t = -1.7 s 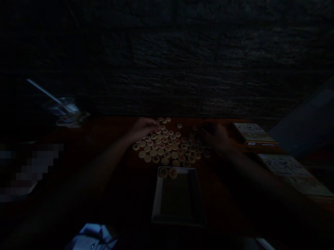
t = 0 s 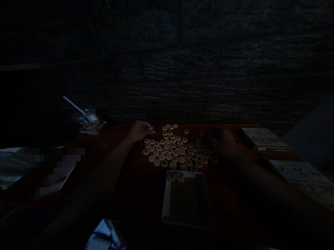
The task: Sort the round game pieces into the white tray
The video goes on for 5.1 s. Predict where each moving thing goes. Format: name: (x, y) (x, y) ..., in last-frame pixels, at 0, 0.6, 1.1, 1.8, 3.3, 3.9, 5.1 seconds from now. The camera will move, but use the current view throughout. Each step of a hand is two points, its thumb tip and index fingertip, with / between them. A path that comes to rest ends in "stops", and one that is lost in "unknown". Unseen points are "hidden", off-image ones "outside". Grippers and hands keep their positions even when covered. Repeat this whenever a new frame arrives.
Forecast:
round wooden chess piece with red character: (151, 129) (189, 135) (189, 140) stops
left hand: (157, 132)/(154, 129) (192, 134)/(191, 131) (191, 141)/(190, 137) (192, 147)/(191, 138) (188, 138)/(188, 135) (192, 140)/(191, 140) (190, 140)/(192, 136)
right hand: (204, 134)/(202, 136) (197, 133)/(193, 135) (189, 140)/(188, 140) (189, 141)/(188, 141) (188, 143)/(188, 136) (190, 146)/(186, 136) (189, 141)/(190, 140)

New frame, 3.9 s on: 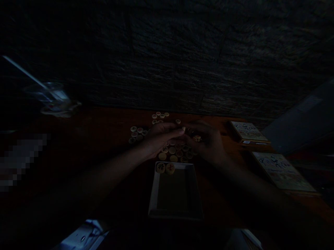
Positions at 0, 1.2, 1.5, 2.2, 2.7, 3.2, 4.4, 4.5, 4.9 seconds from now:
round wooden chess piece with red character: (184, 130) (182, 130) (185, 130) (182, 131) (184, 131) (183, 132) (178, 133) (174, 127) (174, 128)
left hand: (187, 131)/(185, 130) (185, 131)/(186, 126) (185, 132)/(190, 128) (182, 130)/(186, 124) (185, 129)/(186, 127) (184, 130)/(185, 130) (181, 130)/(180, 128) (177, 126)/(176, 124) (177, 126)/(176, 124)
right hand: (184, 136)/(180, 126) (183, 132)/(183, 130) (183, 134)/(184, 134) (184, 131)/(181, 131) (183, 137)/(180, 128) (184, 137)/(181, 130) (181, 145)/(180, 137) (177, 160)/(174, 153) (177, 174)/(168, 170)

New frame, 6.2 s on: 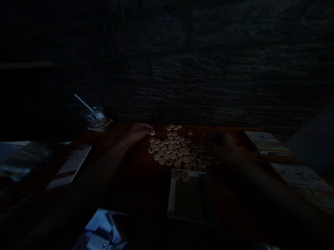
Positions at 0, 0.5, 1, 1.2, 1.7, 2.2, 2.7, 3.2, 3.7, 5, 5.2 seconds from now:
round wooden chess piece with black character: hidden hidden (179, 137) (178, 136) (193, 134) (193, 142) stops
left hand: (155, 132)/(155, 130) (163, 130)/(165, 132) (179, 140)/(183, 138) (181, 139)/(181, 137) (196, 134)/(194, 130) (196, 145)/(196, 140) (197, 148)/(196, 142) (193, 146)/(194, 138) (196, 150)/(196, 142) (194, 144)/(192, 142) (193, 144)/(192, 139)
right hand: (205, 142)/(202, 144) (202, 143)/(197, 144) (205, 142)/(200, 142) (206, 142)/(200, 142) (198, 139)/(193, 136) (194, 142)/(192, 141) (193, 142)/(192, 146) (194, 145)/(191, 142) (193, 144)/(194, 147) (193, 151)/(190, 141) (193, 148)/(191, 142)

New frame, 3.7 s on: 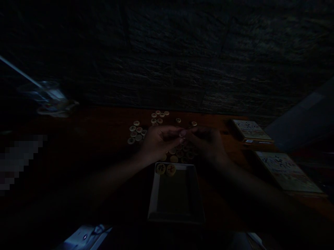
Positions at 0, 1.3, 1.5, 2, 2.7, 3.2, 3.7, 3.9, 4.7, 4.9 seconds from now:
left hand: (185, 140)/(186, 130) (184, 133)/(181, 130) (183, 132)/(181, 127) (184, 136)/(183, 127) (181, 133)/(183, 129) (181, 129)/(184, 131) (182, 130)/(179, 128) (169, 118)/(176, 127) (182, 133)/(183, 131) (175, 124)/(178, 130)
right hand: (182, 133)/(182, 136) (182, 141)/(179, 129) (182, 137)/(180, 131) (182, 135)/(182, 133) (180, 137)/(181, 133) (186, 138)/(183, 131) (181, 142)/(180, 129) (183, 138)/(182, 126) (183, 141)/(179, 131) (183, 145)/(179, 137)

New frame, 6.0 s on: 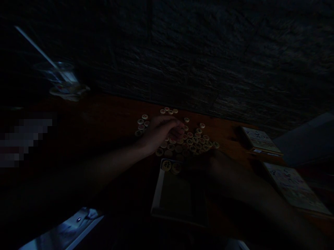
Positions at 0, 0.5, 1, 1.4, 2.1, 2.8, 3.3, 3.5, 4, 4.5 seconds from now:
left hand: (181, 121)/(184, 126) (176, 115)/(179, 120) (162, 107)/(167, 111) (164, 108)/(168, 112) (193, 129)/(192, 123) (194, 131)/(194, 128) (194, 142)/(195, 134) (195, 139)/(194, 132) (194, 139)/(197, 133) (197, 143)/(197, 133)
right hand: (189, 175)/(182, 180) (197, 163)/(192, 167) (206, 131)/(201, 130) (199, 131)/(196, 134) (193, 130)/(193, 128) (192, 133)/(189, 133) (190, 134)/(191, 138) stops

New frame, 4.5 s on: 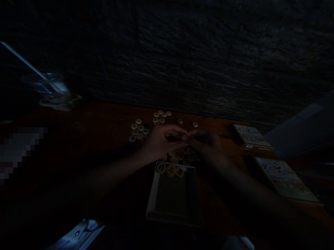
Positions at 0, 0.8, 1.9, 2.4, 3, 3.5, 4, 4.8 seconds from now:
round wooden chess piece with dark character: (187, 137) (186, 134) (185, 135) (186, 137) (185, 133) (185, 133) (186, 135) (183, 148)
left hand: (189, 144)/(188, 134) (187, 136)/(185, 132) (188, 140)/(188, 131) (188, 140)/(188, 132) (188, 137)/(187, 131) (185, 132)/(185, 129) (185, 133)/(188, 130) (172, 119)/(175, 123)
right hand: (182, 136)/(184, 139) (186, 141)/(183, 133) (185, 135)/(185, 135) (185, 134)/(184, 137) (186, 134)/(183, 133) (185, 139)/(184, 131) (186, 141)/(183, 132) (183, 154)/(181, 147)

